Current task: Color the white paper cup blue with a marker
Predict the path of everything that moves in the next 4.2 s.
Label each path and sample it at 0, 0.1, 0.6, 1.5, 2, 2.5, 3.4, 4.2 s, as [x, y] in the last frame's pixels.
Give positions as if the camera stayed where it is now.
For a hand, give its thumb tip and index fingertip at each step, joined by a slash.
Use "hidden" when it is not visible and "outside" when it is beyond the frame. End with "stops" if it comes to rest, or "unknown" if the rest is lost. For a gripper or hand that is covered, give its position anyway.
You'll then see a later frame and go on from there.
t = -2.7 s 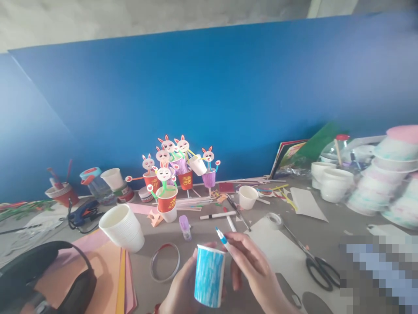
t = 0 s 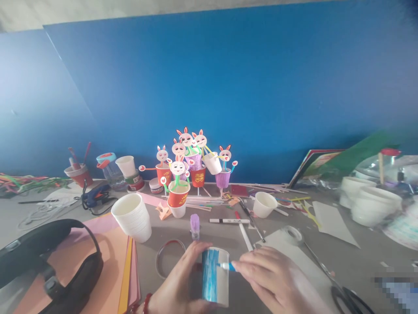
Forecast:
paper cup partly colored blue: [216, 277] [216, 277] [215, 277] [215, 275] [214, 275] [212, 268] [213, 273] [214, 274]
white marker with blue band: [242, 270] [242, 274] [244, 261] [243, 288] [245, 274] [243, 291] [245, 266] [246, 275]
left hand: [214, 307]/[212, 249] [214, 308]/[212, 248] [215, 309]/[212, 248] [212, 306]/[211, 247] [212, 306]/[212, 247] [208, 296]/[207, 243] [210, 304]/[208, 245] [210, 304]/[208, 247]
right hand: [249, 268]/[232, 268] [250, 269]/[232, 270] [250, 265]/[235, 262] [250, 278]/[236, 284] [249, 276]/[233, 278] [247, 288]/[232, 296] [250, 268]/[234, 264] [251, 271]/[236, 269]

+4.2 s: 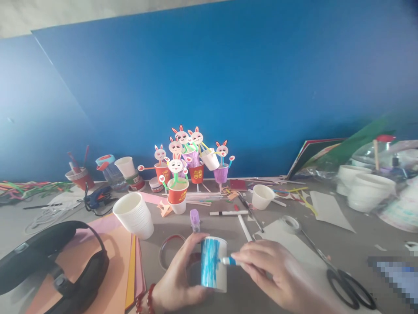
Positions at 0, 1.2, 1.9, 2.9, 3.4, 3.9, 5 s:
white marker with blue band: [243, 262] [242, 278] [240, 278] [245, 248] [245, 249] [244, 268] [244, 265]
left hand: [210, 291]/[207, 239] [211, 290]/[206, 237] [210, 283]/[202, 234] [209, 293]/[205, 238] [209, 292]/[204, 238] [206, 292]/[201, 237] [205, 284]/[200, 233]
right hand: [248, 258]/[233, 258] [246, 272]/[233, 277] [245, 273]/[234, 278] [248, 253]/[235, 251] [249, 252]/[236, 252] [247, 264]/[236, 265] [248, 267]/[236, 261]

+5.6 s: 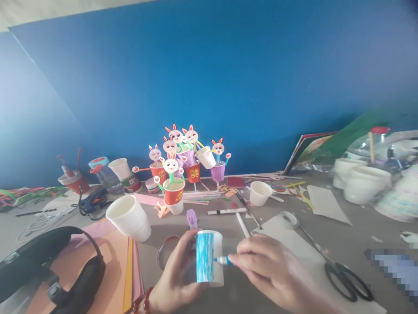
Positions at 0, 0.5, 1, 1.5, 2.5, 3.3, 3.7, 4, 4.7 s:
paper cup partly colored blue: [209, 257] [212, 264] [210, 263] [211, 261] [210, 258] [210, 256] [211, 261] [212, 265] [212, 264]
white marker with blue band: [240, 261] [243, 245] [241, 255] [240, 275] [241, 276] [243, 280] [244, 270] [245, 268] [245, 256]
left hand: [204, 286]/[197, 234] [207, 293]/[201, 237] [203, 290]/[199, 236] [204, 289]/[199, 236] [206, 284]/[198, 234] [204, 285]/[197, 234] [205, 290]/[199, 236] [204, 298]/[201, 239] [203, 298]/[200, 238]
right hand: [246, 258]/[230, 260] [248, 250]/[233, 249] [246, 255]/[232, 255] [247, 268]/[232, 273] [244, 270]/[229, 271] [246, 276]/[232, 282] [245, 264]/[230, 265] [248, 261]/[232, 258] [247, 257]/[234, 255]

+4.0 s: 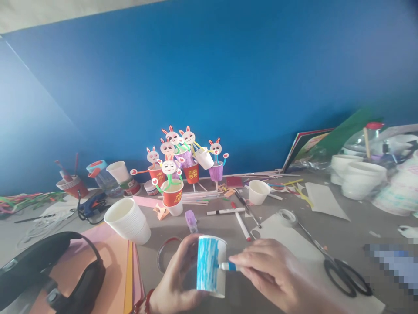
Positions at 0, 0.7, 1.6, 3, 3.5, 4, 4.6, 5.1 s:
white marker with blue band: [243, 267] [243, 255] [242, 282] [243, 251] [238, 248] [239, 269] [238, 264] [243, 262]
left hand: [203, 298]/[200, 239] [202, 298]/[198, 238] [202, 290]/[195, 236] [207, 288]/[202, 239] [205, 290]/[205, 240] [207, 289]/[205, 240] [207, 286]/[203, 238] [205, 281]/[201, 235]
right hand: [246, 259]/[230, 257] [246, 256]/[232, 254] [244, 275]/[231, 280] [245, 249]/[243, 255] [245, 251]/[229, 246] [244, 264]/[228, 262] [245, 267]/[228, 264] [249, 265]/[245, 270]

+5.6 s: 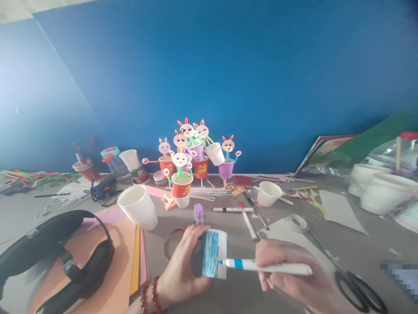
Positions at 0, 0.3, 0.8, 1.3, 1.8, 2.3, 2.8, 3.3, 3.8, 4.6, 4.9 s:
paper cup partly colored blue: [214, 254] [216, 256] [216, 258] stops
white marker with blue band: [264, 266] [262, 274] [256, 276] [256, 274] [260, 257] [263, 255] [267, 247] [261, 253] [260, 252] [259, 257] [260, 266]
left hand: [209, 274]/[210, 230] [209, 277]/[213, 232] [207, 280]/[215, 234] [209, 281]/[213, 233] [209, 281]/[214, 233] [209, 283]/[214, 235] [211, 284]/[214, 235] [212, 286]/[212, 234] [212, 288]/[211, 235] stops
right hand: [264, 272]/[257, 273] [252, 269]/[251, 280] [249, 275]/[247, 288] [250, 269]/[249, 280] [253, 253]/[249, 264] [258, 246]/[253, 257] [262, 242]/[255, 250] [260, 250]/[252, 255] [259, 250]/[250, 255] [259, 250]/[250, 256] [260, 257]/[251, 264]

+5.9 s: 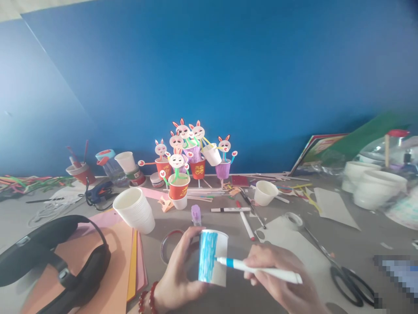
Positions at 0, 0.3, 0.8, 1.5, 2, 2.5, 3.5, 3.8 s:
white marker with blue band: [257, 270] [260, 280] [255, 256] [261, 270] [255, 267] [256, 253] [261, 276] [256, 268]
left hand: [213, 289]/[204, 233] [211, 287]/[204, 232] [210, 291]/[202, 232] [208, 285]/[200, 230] [207, 290]/[201, 232] [207, 290]/[202, 233] [204, 284]/[201, 230] [202, 285]/[201, 231]
right hand: [256, 270]/[246, 278] [257, 273]/[248, 281] [256, 259]/[246, 259] [260, 267]/[250, 273] [258, 262]/[248, 266] [257, 255]/[248, 256] [262, 272]/[253, 280] [253, 265]/[245, 266]

